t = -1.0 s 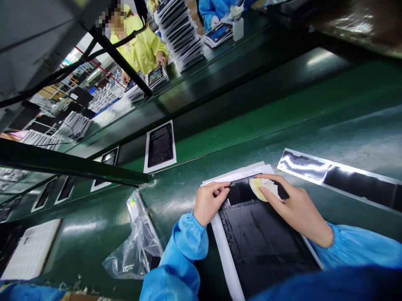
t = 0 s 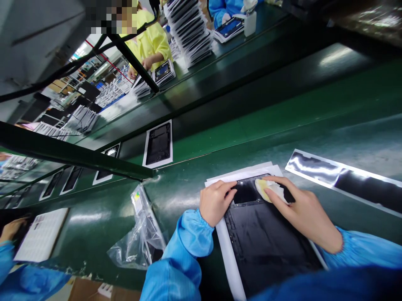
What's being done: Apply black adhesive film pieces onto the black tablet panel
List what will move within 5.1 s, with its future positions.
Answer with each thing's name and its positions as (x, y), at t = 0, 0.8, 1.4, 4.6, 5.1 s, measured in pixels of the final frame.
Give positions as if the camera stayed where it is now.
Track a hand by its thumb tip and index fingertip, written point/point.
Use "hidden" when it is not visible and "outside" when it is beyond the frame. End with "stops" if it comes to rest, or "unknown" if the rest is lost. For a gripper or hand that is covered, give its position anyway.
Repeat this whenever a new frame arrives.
yellow and white wiping pad: (268, 190) (266, 192) (259, 191) hidden hidden
left hand: (234, 190)/(236, 183) (229, 207)/(238, 199) (229, 208)/(241, 203) (368, 260)/outside outside

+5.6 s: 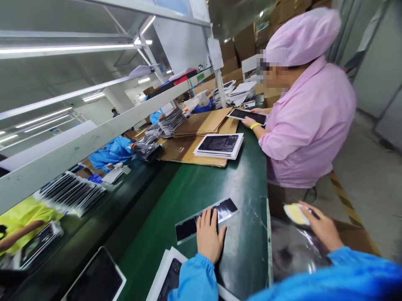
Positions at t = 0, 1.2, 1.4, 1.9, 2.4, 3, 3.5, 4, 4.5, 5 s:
yellow and white wiping pad: hidden (250, 205) (259, 208) (249, 223) (235, 231) (240, 240) (218, 237) (200, 233) (167, 276) (168, 277)
black adhesive film piece: hidden (227, 210) (232, 210) (229, 220) (222, 231) (220, 238) (157, 298) (166, 297) outside outside
glossy backing strip with black film: (206, 219) (206, 221) (207, 220) (211, 216) (219, 214) stops
left hand: (224, 227)/(216, 210) (228, 219)/(224, 218) (224, 219)/(224, 215) (218, 224)/(219, 213) (220, 236)/(224, 227) (220, 243)/(220, 238) outside outside stops

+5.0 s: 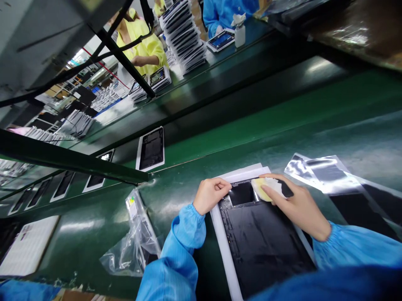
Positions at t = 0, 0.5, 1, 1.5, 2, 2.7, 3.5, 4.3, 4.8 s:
left hand: (229, 188)/(230, 189) (229, 188)/(230, 189) (229, 188)/(230, 189) (231, 190)/(231, 188) (230, 192)/(230, 188) (231, 191)/(230, 188) (231, 192)/(230, 188) (233, 191)/(226, 183) (230, 205)/(237, 198)

